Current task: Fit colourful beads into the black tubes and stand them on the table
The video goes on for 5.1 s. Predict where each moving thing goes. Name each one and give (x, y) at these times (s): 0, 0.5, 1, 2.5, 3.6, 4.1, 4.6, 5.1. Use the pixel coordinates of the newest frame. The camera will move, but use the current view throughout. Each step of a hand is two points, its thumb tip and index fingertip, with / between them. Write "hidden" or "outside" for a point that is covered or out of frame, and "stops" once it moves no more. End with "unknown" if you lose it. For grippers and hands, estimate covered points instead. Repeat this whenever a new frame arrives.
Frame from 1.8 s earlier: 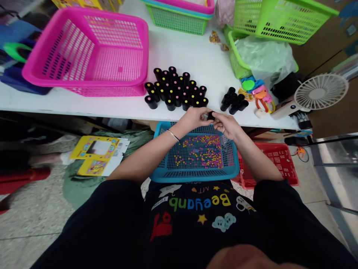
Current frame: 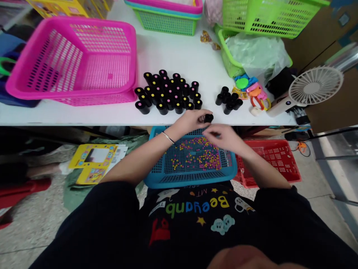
black tube: hidden hidden hidden hidden (219, 100) (222, 98) (218, 115) (213, 117)
left hand: (207, 124)/(211, 115) (208, 124)/(209, 106) (210, 123)/(210, 107) (208, 123)/(210, 108) (207, 122)/(211, 115) (223, 113)/(226, 99) (218, 119)/(221, 112) (214, 123)/(215, 108)
right hand: (204, 134)/(202, 138) (208, 114)/(209, 114) (208, 113)/(208, 112) (209, 114)/(208, 115) (198, 135)/(203, 120) unknown

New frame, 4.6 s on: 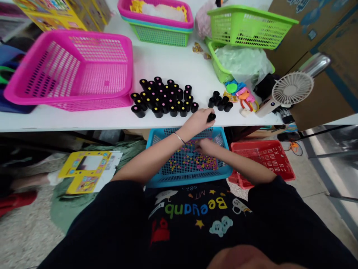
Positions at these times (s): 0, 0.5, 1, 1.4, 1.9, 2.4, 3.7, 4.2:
black tube: (211, 103) (211, 103) (211, 103) (211, 103) (211, 103) (210, 115) (207, 117) (206, 119)
left hand: (211, 121)/(214, 114) (208, 124)/(208, 110) (208, 124)/(208, 110) (207, 123)/(209, 114) (207, 109)/(210, 97) (212, 116)/(211, 112) (206, 122)/(208, 105) (205, 123)/(207, 115)
right hand: (198, 151)/(198, 153) (207, 116)/(208, 117) (206, 116)/(205, 114) (209, 114)/(210, 111) (199, 143)/(194, 145) unknown

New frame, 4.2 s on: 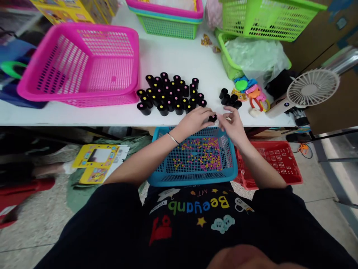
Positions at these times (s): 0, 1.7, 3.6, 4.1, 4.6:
black tube: hidden (211, 118) (212, 117) (211, 113) (211, 108)
black tube: hidden (226, 116) (226, 116) (226, 118) (210, 119)
left hand: (211, 123)/(214, 114) (210, 124)/(215, 116) (212, 118)/(215, 113) (224, 123)/(227, 115) (211, 125)/(212, 116)

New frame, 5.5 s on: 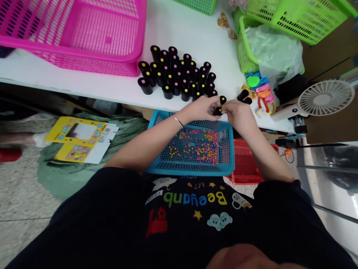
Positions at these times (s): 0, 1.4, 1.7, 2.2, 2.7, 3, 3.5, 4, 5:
black tube: (239, 106) (239, 106) (239, 106) (241, 106) (222, 112) (223, 112) (223, 112) (223, 112) (217, 102)
left hand: (218, 117)/(219, 110) (216, 116)/(221, 110) (217, 109)/(218, 99) (239, 112)/(243, 107) (222, 118)/(225, 112) (222, 118)/(225, 110) (222, 118)/(226, 106) (222, 118)/(226, 107) (218, 107)/(221, 102)
right hand: (227, 111)/(218, 114) (222, 112)/(220, 112) (207, 145)/(207, 147) unknown

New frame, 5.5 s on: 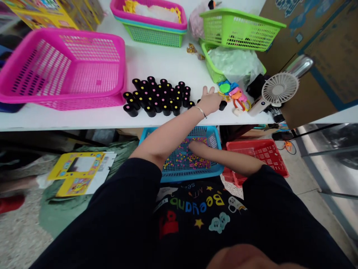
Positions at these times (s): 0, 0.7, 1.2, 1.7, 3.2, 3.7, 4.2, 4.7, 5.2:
black tube: (212, 106) (203, 116) (204, 116) (204, 116) (205, 115) (196, 108) stops
black tube: (223, 105) (223, 105) (223, 105) (223, 105) (223, 105) (223, 105) (224, 104) (213, 113) (213, 112)
left hand: (217, 104)/(221, 103) (203, 121)/(208, 113) (205, 121)/(208, 113) (204, 121)/(208, 107) (203, 120)/(208, 112) (197, 114)/(200, 102) (223, 108)/(228, 94) (214, 117)/(214, 97) (214, 117)/(214, 100)

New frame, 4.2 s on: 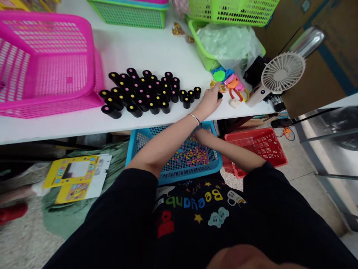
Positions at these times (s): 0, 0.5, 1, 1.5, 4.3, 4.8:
blue plastic basket: (176, 153) (176, 153) (176, 153) (176, 153) outside outside
black tube: (219, 96) (207, 107) (207, 106) (208, 104) hidden hidden
left hand: (218, 100)/(223, 83) (209, 111)/(208, 88) (209, 111)/(208, 91) (202, 120)/(202, 99) unknown
right hand: (193, 140)/(196, 138) (208, 103)/(210, 103) (207, 103)/(206, 102) (209, 99)/(210, 94) unknown

